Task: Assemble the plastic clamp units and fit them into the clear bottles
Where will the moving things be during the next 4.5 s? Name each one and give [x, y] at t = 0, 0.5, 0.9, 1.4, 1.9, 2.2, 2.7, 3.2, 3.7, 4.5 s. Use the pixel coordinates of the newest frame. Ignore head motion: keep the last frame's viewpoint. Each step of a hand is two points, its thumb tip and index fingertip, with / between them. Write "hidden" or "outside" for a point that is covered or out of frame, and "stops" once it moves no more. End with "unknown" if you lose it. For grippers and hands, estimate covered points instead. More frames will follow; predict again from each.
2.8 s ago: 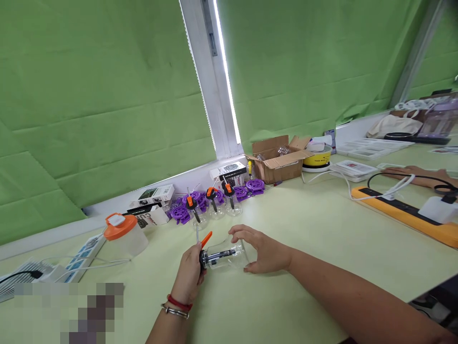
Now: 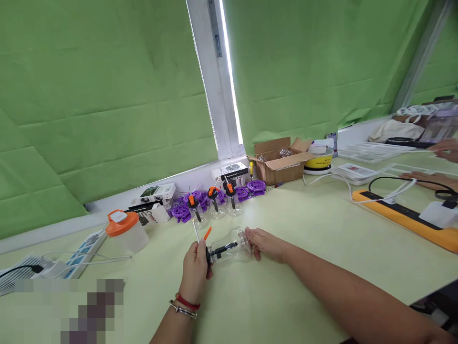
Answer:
right hand: [244, 229]/[240, 245] [244, 230]/[244, 249] [245, 243]/[235, 229] [245, 252]/[234, 229] [246, 252]/[234, 226] [243, 243]/[234, 230] [241, 232]/[236, 243] [241, 242]/[233, 234] [244, 261]/[233, 226] [240, 256]/[232, 223]

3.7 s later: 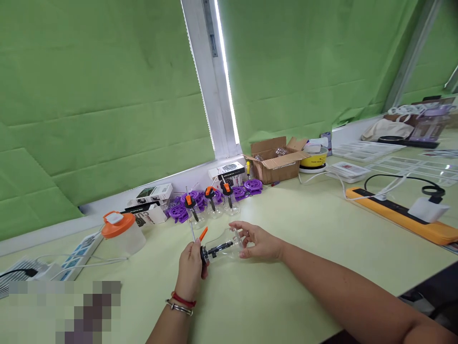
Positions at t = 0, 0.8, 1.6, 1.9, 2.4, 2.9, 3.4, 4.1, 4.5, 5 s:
clear bottle: [225, 247] [225, 245] [254, 202] [250, 200] [250, 201] [250, 201] [250, 201] [250, 201] [250, 202] [256, 202]
black pump head with orange lever and metal spout: [203, 253] [203, 253] [257, 186] [248, 185] [248, 185] [248, 185] [248, 185] [248, 185] [247, 185] [255, 184]
black pump tube: [223, 247] [223, 246] [255, 199] [250, 197] [250, 196] [249, 197] [249, 197] [249, 197] [249, 198] [256, 198]
left hand: [201, 238]/[203, 255] [200, 238]/[202, 253] [206, 241]/[203, 238] [207, 241]/[204, 238] [200, 243]/[189, 236] [192, 251]/[179, 242] [191, 264]/[180, 251] [191, 263]/[180, 250] [187, 260]/[175, 238] [187, 261]/[177, 240]
right hand: [241, 259]/[230, 225] [237, 254]/[229, 222] [251, 208]/[258, 193] [250, 207]/[252, 191] [249, 211]/[258, 191] [260, 224]/[267, 206] [263, 241]/[263, 221] [261, 235]/[264, 214] [244, 214]/[256, 194] [252, 209]/[263, 195]

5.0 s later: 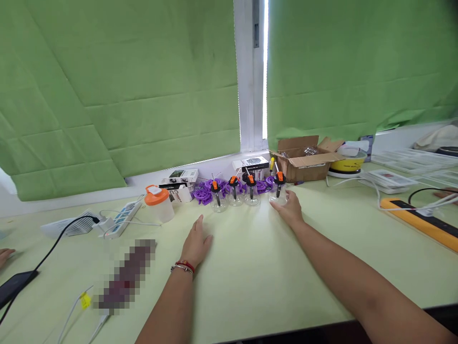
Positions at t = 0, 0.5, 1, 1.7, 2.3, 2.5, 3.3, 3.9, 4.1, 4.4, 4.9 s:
clear bottle: [278, 195] [251, 227] [253, 233] [252, 230] [250, 229] [251, 231] [296, 187] [294, 192] stops
black pump head with orange lever and metal spout: [280, 178] [232, 230] [235, 233] [233, 230] [230, 230] [232, 231] [225, 228] [232, 235] [236, 241] [240, 247] [239, 246]
black pump tube: [278, 191] [248, 227] [251, 233] [250, 230] [248, 229] [249, 231] [240, 229] [249, 244] [250, 262] [251, 273] [249, 271]
left hand: [210, 234]/[202, 216] [233, 216]/[231, 225] [232, 220]/[231, 232] [228, 220]/[228, 232] [226, 219]/[226, 231] [228, 219]/[227, 232] [221, 219]/[220, 231] [233, 223]/[235, 231] [240, 229]/[241, 240] [246, 236]/[242, 248] [245, 236]/[241, 246]
right hand: [273, 201]/[286, 190] [259, 236]/[251, 218] [258, 229]/[254, 222] [265, 213]/[254, 219] [262, 240]/[254, 212] [260, 230]/[253, 217] [294, 197]/[308, 193] [289, 201]/[309, 191] [274, 198]/[275, 200] [251, 216]/[256, 228] [250, 220]/[254, 226]

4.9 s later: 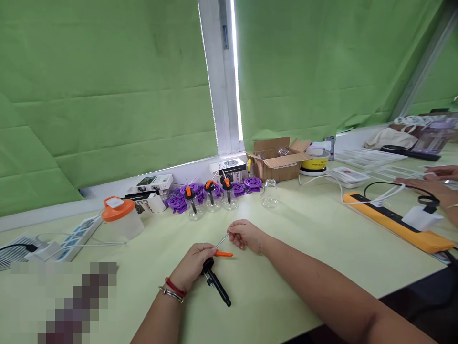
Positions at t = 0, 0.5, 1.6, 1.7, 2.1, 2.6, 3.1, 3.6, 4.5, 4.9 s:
black pump head with orange lever and metal spout: [208, 263] [208, 264] [201, 251] [199, 248] [197, 246] [203, 228] [207, 228] [209, 234] [213, 238] [213, 238]
black pump tube: [221, 290] [222, 291] [220, 264] [219, 256] [218, 247] [219, 237] [220, 251] [223, 250] stops
left hand: [218, 248]/[215, 260] [218, 249]/[215, 260] [206, 236]/[209, 245] [202, 233]/[205, 242] [199, 230]/[200, 242] [219, 244]/[199, 224] [227, 261]/[204, 219] [232, 256]/[212, 230] [235, 254]/[215, 238] [234, 252]/[215, 237]
right hand: [225, 228]/[230, 234] [226, 230]/[231, 233] [227, 226]/[230, 225] [225, 227]/[228, 225] [222, 222]/[227, 226] [224, 232]/[225, 247] [218, 244]/[223, 262] [221, 244]/[227, 259] [233, 246]/[223, 243] [233, 249]/[222, 245]

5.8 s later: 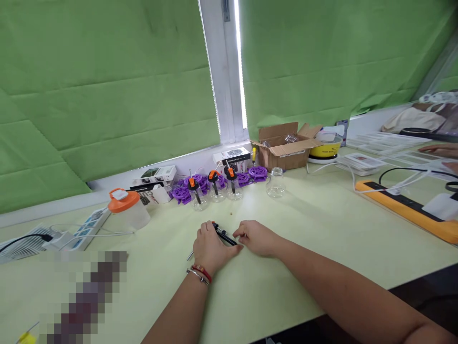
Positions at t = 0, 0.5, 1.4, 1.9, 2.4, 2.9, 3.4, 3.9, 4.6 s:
black pump head with orange lever and metal spout: [215, 226] [213, 227] [206, 228] stops
black pump tube: [228, 239] [228, 240] [249, 212] [254, 210] [258, 208] [243, 218] stops
small metal spring: hidden hidden hidden [248, 216] [246, 213] [246, 213] [245, 213] [242, 212] [246, 204]
left hand: [238, 245]/[216, 226] [238, 247]/[215, 226] [221, 235]/[207, 229] [221, 235]/[207, 227] [221, 236]/[208, 227] [221, 236]/[208, 227] [221, 236]/[208, 226] stops
right hand: [242, 238]/[234, 238] [238, 230]/[233, 225] [250, 211]/[250, 214] [254, 205]/[258, 211] [256, 201]/[263, 209] [245, 219]/[249, 217] [249, 211]/[244, 212] [245, 214]/[242, 213] [248, 208]/[247, 207]

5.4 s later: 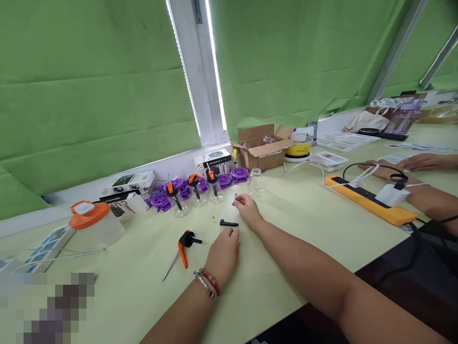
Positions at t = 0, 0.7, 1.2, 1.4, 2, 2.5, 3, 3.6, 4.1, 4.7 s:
black pump head with orange lever and metal spout: [186, 240] [186, 240] [186, 240] [186, 240] [186, 240] [186, 240] [186, 240] [186, 239] [201, 239] [203, 239]
small metal spring: [235, 198] [230, 214] stops
left hand: [234, 242]/[240, 235] [230, 232]/[230, 236] [226, 211]/[226, 213] [228, 216]/[227, 216] [225, 221]/[224, 215] [224, 221]/[225, 218] [222, 218]/[220, 214] [196, 237]/[190, 240] [208, 247]/[207, 235] [202, 232]/[207, 233]
right hand: [235, 201]/[236, 201] [235, 219]/[233, 217] [238, 218]/[233, 218] [239, 217]/[233, 217] [235, 212]/[234, 212] [233, 213]/[232, 215] [232, 212]/[231, 214] [231, 204]/[233, 210] [207, 242]/[205, 234] [208, 235]/[207, 230]

